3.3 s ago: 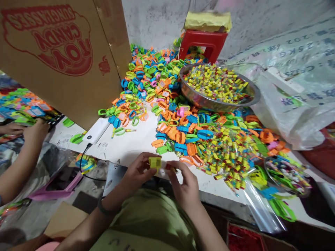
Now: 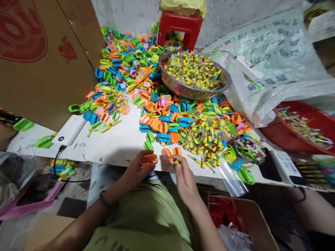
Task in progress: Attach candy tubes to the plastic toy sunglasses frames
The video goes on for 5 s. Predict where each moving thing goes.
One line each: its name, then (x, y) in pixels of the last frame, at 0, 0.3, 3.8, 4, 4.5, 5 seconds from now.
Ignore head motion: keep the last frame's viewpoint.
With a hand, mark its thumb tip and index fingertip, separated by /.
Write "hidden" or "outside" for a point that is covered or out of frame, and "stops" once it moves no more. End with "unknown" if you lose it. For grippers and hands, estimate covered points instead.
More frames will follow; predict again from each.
orange toy sunglasses frame: (150, 160) (148, 164) (104, 136) stops
yellow candy tube: (172, 161) (163, 168) hidden hidden hidden hidden
right hand: (177, 163)/(172, 156) (163, 169)/(161, 166) unknown

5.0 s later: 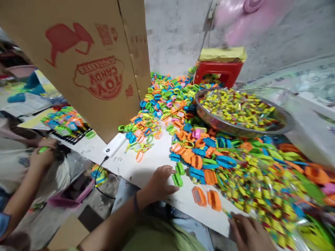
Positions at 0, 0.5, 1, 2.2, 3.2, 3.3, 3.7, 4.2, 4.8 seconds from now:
green toy sunglasses frame: (177, 180) (174, 181) (176, 198) (177, 203) (152, 167) (150, 164) stops
yellow candy tube: (228, 214) (238, 216) (191, 204) (191, 210) (153, 155) stops
orange toy sunglasses frame: (199, 196) (199, 196) (199, 196) (199, 196) (199, 196) (199, 196) (193, 196) (181, 199) (178, 204)
yellow candy tube: hidden hidden hidden hidden hidden hidden (224, 213) (195, 208) (192, 213)
left hand: (175, 186)/(175, 171) (178, 185)/(174, 181) (182, 208)/(179, 190) (180, 213)/(180, 192) (153, 166)/(152, 155) (168, 177)/(170, 166) (197, 207)/(191, 198) (187, 216)/(182, 192) (185, 217)/(183, 194)
right hand: (230, 217)/(230, 215) (231, 213)/(236, 213) (194, 208)/(194, 213) (189, 211)/(187, 205) (247, 221)/(244, 212) (241, 216)/(239, 211) (227, 219)/(225, 213) (198, 215)/(196, 205) (190, 216)/(189, 211)

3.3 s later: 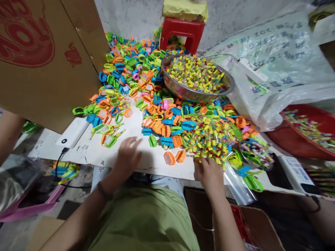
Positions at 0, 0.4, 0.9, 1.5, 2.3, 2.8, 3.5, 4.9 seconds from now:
orange toy sunglasses frame: (169, 158) (165, 160) (152, 167) (148, 172) (136, 165) (110, 148) stops
yellow candy tube: hidden (186, 166) (165, 170) (162, 175) (150, 166) (119, 140) stops
green toy sunglasses frame: (153, 142) (153, 142) (153, 142) (153, 142) (153, 142) (153, 142) (150, 163) (146, 176)
yellow candy tube: hidden hidden hidden hidden hidden hidden (164, 166) (159, 180)
left hand: (141, 151)/(142, 141) (168, 167)/(163, 162) (157, 178)/(154, 161) (156, 180)/(154, 162) (141, 166)/(139, 155) (148, 145)/(148, 139) (155, 172)/(150, 152) (151, 179)/(153, 171)
right hand: (198, 162)/(197, 160) (189, 168)/(188, 164) (168, 174)/(166, 167) (161, 177)/(159, 174) (160, 173)/(162, 165) (188, 160)/(191, 162) (164, 170)/(160, 165) (158, 182)/(159, 180)

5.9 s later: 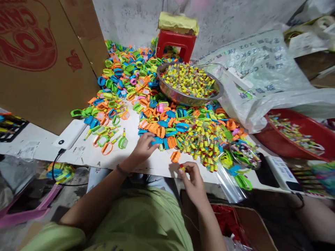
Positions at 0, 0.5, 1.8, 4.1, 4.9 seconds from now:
blue toy sunglasses frame: (156, 141) (144, 161) (129, 160) (108, 122) (108, 122)
yellow candy tube: (182, 168) (153, 175) (143, 161) hidden hidden
left hand: (158, 144)/(156, 144) (146, 167)/(146, 158) (136, 162)/(134, 155) (136, 150)/(140, 141) (137, 150)/(140, 140)
right hand: (181, 168)/(183, 166) (154, 176)/(153, 175) (148, 175)/(151, 162) unknown

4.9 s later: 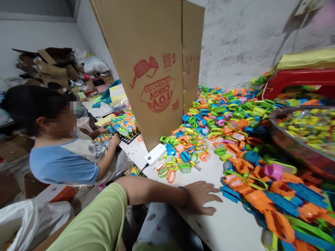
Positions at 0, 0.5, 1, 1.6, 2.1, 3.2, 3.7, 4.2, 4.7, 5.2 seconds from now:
orange toy sunglasses frame: hidden hidden (235, 183) (230, 188) (219, 199) (204, 183) (216, 222) (217, 227) (219, 232) (218, 234)
yellow candy tube: hidden hidden hidden hidden hidden (224, 240) (241, 247) outside outside outside
orange toy sunglasses frame: hidden hidden (257, 228) outside outside stops
left hand: (217, 213)/(222, 200) (212, 210)/(220, 202) (218, 188)/(215, 172) (235, 196)/(233, 181) (226, 209)/(222, 190) (207, 184)/(206, 178) (211, 209)/(219, 215) unknown

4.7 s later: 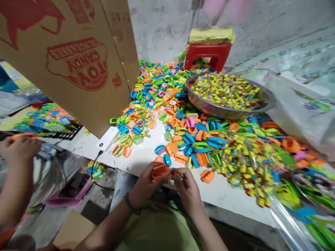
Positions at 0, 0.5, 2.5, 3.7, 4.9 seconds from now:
orange toy sunglasses frame: (160, 172) (160, 173) (123, 144) stops
orange toy sunglasses frame: (159, 160) (159, 160) (162, 159) (164, 172) (162, 184)
left hand: (167, 177)/(166, 168) (168, 178)/(165, 167) (162, 162)/(162, 162) (166, 179)/(168, 164) (166, 187)/(165, 182)
right hand: (175, 174)/(172, 173) (173, 178)/(172, 177) (213, 169)/(216, 160) (175, 181)/(178, 183) (173, 188)/(168, 179)

